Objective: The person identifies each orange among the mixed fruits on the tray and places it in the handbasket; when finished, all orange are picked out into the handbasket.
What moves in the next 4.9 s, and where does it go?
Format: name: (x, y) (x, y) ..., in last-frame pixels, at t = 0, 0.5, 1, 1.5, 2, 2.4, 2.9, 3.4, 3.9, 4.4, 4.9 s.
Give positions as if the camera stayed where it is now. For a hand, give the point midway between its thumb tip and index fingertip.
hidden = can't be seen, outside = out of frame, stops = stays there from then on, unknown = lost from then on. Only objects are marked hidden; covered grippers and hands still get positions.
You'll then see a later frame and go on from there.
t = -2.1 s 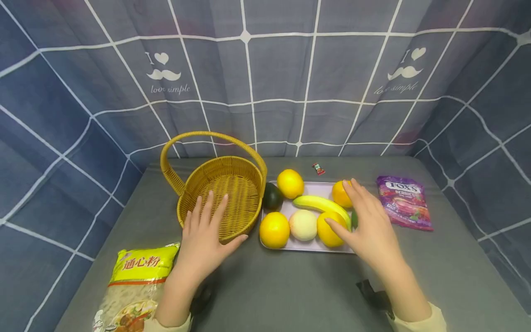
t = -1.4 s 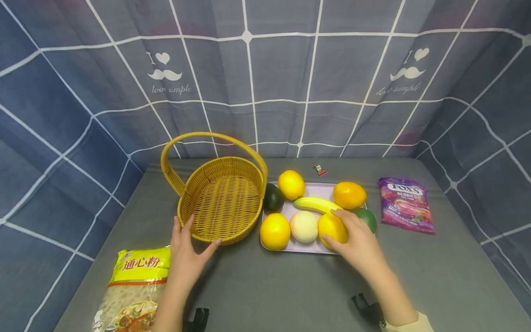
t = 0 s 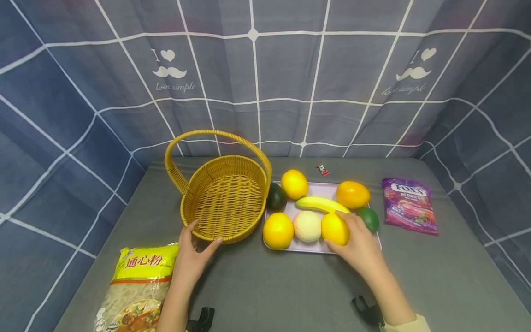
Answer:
yellow-orange orange: (335, 229) (318, 211) (268, 205) (243, 204) (235, 207) (226, 218) stops
right hand: (333, 229) (313, 212) (262, 206) (235, 203) (226, 208) (217, 219) (221, 217) (236, 209) (283, 185) (346, 175) (360, 190)

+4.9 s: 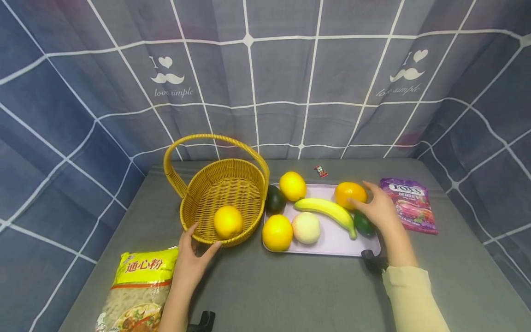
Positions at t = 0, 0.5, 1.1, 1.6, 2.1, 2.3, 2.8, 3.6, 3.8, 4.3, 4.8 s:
darker oval orange: (350, 196) (349, 195) (349, 194) (347, 186) (324, 181) (307, 185) (262, 198) (230, 194) (229, 193) (227, 190) (225, 196)
right hand: (358, 190) (353, 191) (351, 191) (350, 184) (325, 179) (306, 183) (260, 197) (227, 192) stops

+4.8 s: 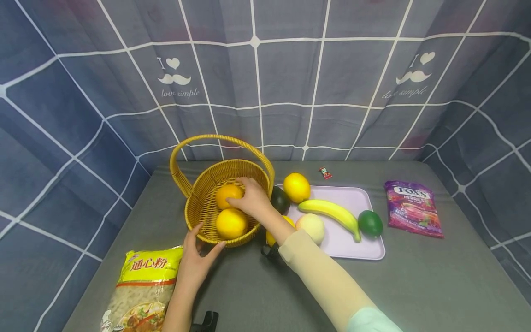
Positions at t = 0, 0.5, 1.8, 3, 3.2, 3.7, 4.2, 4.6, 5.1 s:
large yellow-orange orange: (280, 233) (280, 233) (280, 233) (278, 233) (276, 233) (275, 233) (279, 223) (277, 214) (243, 217)
right hand: (228, 190) (231, 190) (270, 218) (272, 229) (269, 232) (269, 235) (273, 223) (272, 214) (238, 214)

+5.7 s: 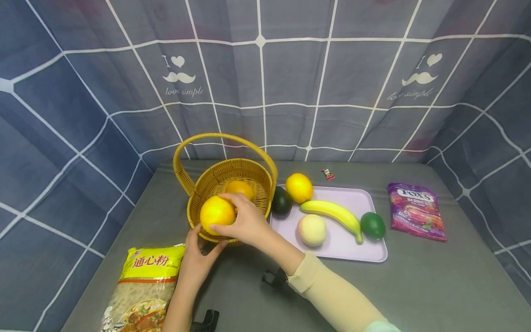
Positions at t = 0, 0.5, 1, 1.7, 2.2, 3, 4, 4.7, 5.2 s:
right hand: (212, 212) (210, 214) (207, 216) (237, 204) (273, 193) (308, 175) (301, 183) (307, 180) (305, 180)

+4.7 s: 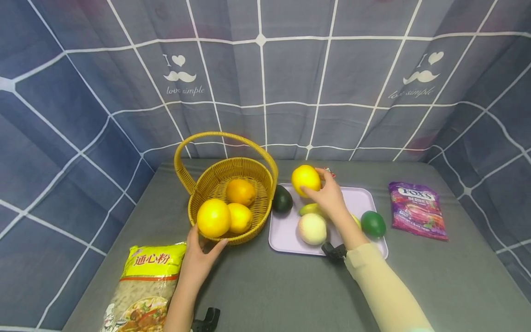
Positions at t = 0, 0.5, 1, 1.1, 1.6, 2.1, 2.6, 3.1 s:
yellow-orange orange: (305, 181) (304, 180) (271, 190) (264, 191) (228, 181) (221, 183) (214, 185) (212, 186)
right hand: (307, 179) (305, 179) (272, 190) (263, 189) (226, 179) (218, 180) (211, 181) (209, 183)

